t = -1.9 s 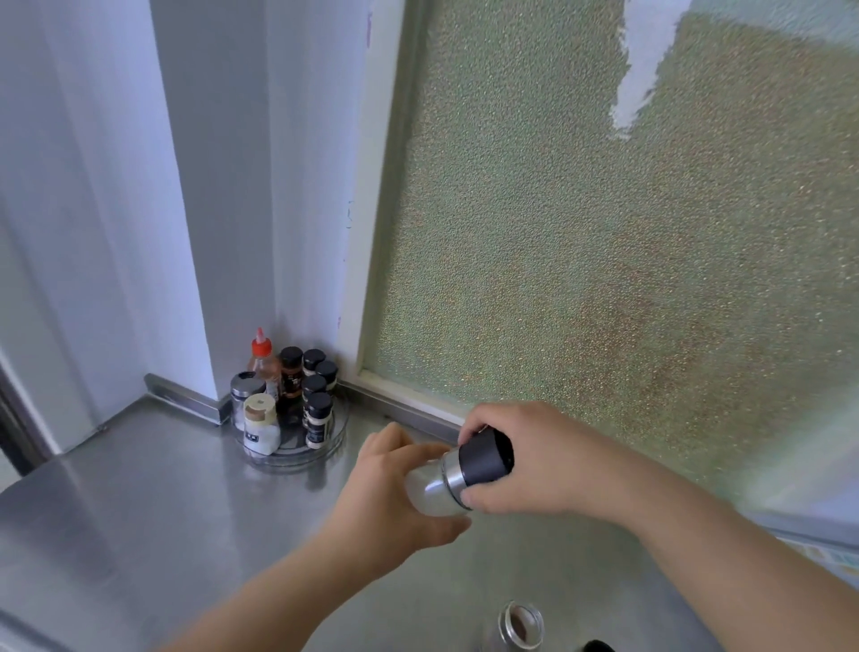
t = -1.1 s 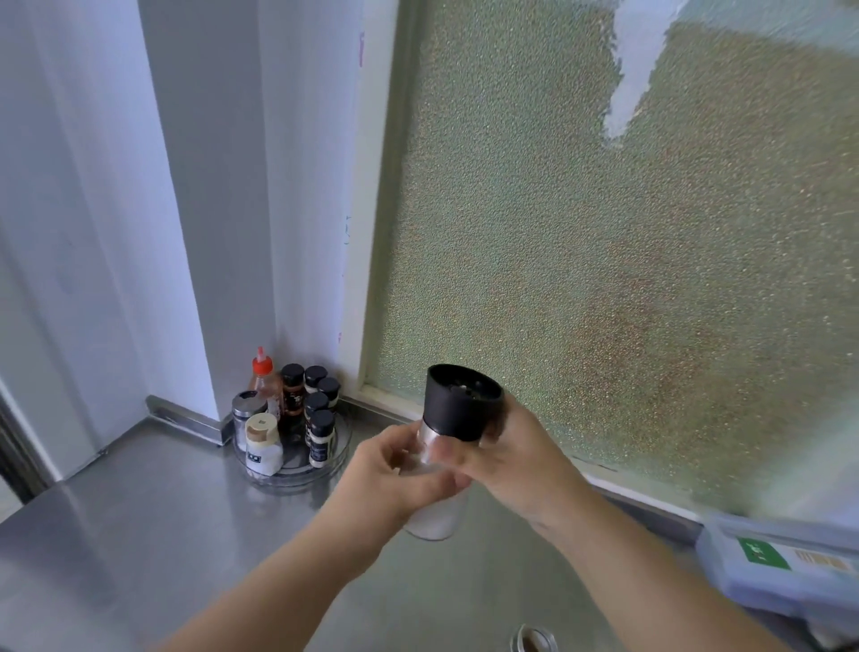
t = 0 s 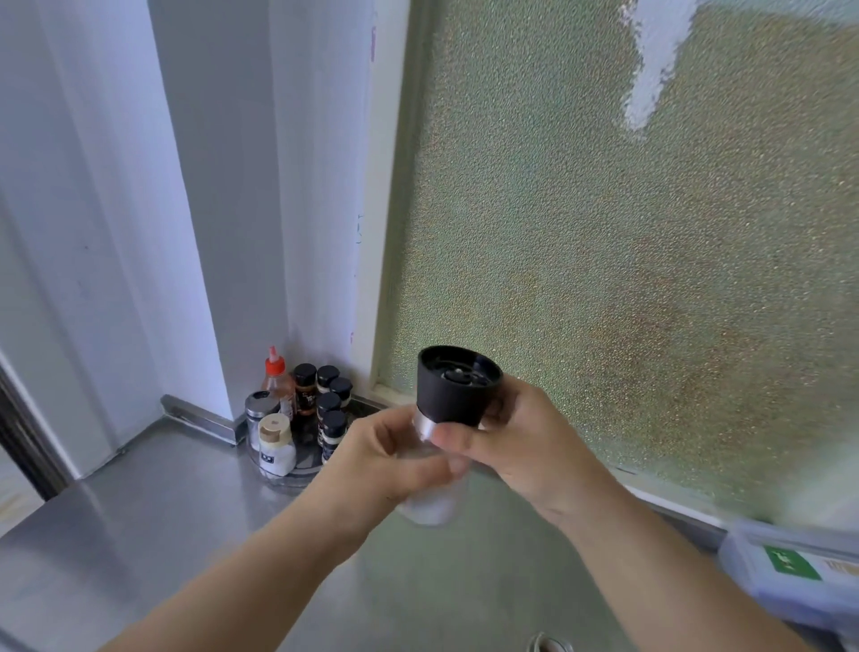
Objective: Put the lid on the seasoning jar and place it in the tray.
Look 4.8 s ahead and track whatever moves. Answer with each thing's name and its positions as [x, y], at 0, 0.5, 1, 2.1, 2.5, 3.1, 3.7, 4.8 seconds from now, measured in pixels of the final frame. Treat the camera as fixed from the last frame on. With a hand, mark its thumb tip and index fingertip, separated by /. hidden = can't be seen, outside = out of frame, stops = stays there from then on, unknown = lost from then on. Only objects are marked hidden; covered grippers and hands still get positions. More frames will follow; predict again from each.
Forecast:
glass grinder jar with white contents: [435, 484] [436, 472] [428, 482] [304, 459] stops
black grinder lid: [455, 384] [459, 384] [446, 398] [303, 416] [312, 427] [303, 428] stops
small glass spice jar: [549, 645] [549, 645] [549, 645] [549, 645] [549, 645] [549, 645] outside [611, 539]
round metal shaker lid: hidden hidden hidden hidden hidden hidden outside [651, 543]
left hand: [468, 472]/[470, 437] [478, 453]/[468, 411] [465, 472]/[463, 426] [244, 483]/[242, 458] [249, 485]/[251, 460] [372, 505]/[374, 488] outside/[546, 621] [630, 595]/[631, 531]
right hand: [425, 443]/[427, 400] [413, 424]/[435, 387] [417, 452]/[421, 408] [292, 434]/[302, 430] [300, 438]/[317, 429] [402, 497]/[408, 473] outside/[640, 648] [652, 582]/[632, 501]

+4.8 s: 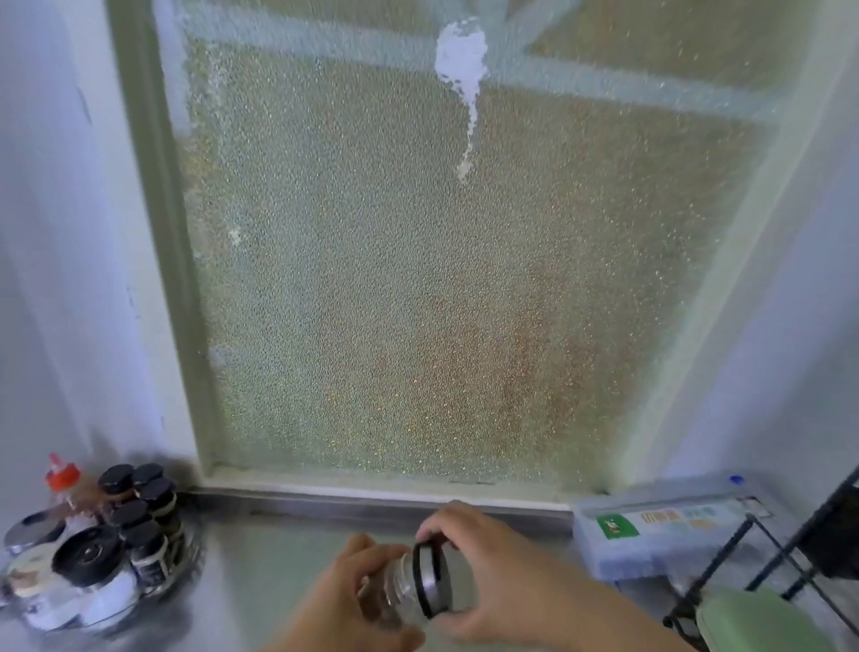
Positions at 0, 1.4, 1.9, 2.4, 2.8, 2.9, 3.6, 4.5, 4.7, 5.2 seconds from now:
small glass spice jar: [393, 590] [239, 650] outside [164, 640] [165, 612] [173, 618] [107, 626] [30, 627] [29, 555] [21, 510]
round metal shaker lid: [435, 578] [301, 608] [280, 618] [225, 594] [229, 576] [240, 585] [176, 581] [94, 595] [122, 509] [71, 477]
left hand: [423, 643]/[427, 567] outside/[325, 558] outside/[303, 549] [264, 647]/[255, 543] [256, 623]/[244, 526] [261, 631]/[252, 545] [198, 642]/[180, 568] [122, 647]/[105, 581] [80, 613]/[53, 548] outside
right hand: [428, 625]/[406, 542] outside/[260, 544] [258, 649]/[254, 558] [189, 641]/[203, 525] [222, 625]/[195, 535] [204, 610]/[212, 533] [117, 631]/[175, 583] [42, 644]/[86, 592] [79, 544]/[110, 507] [54, 503]/[76, 478]

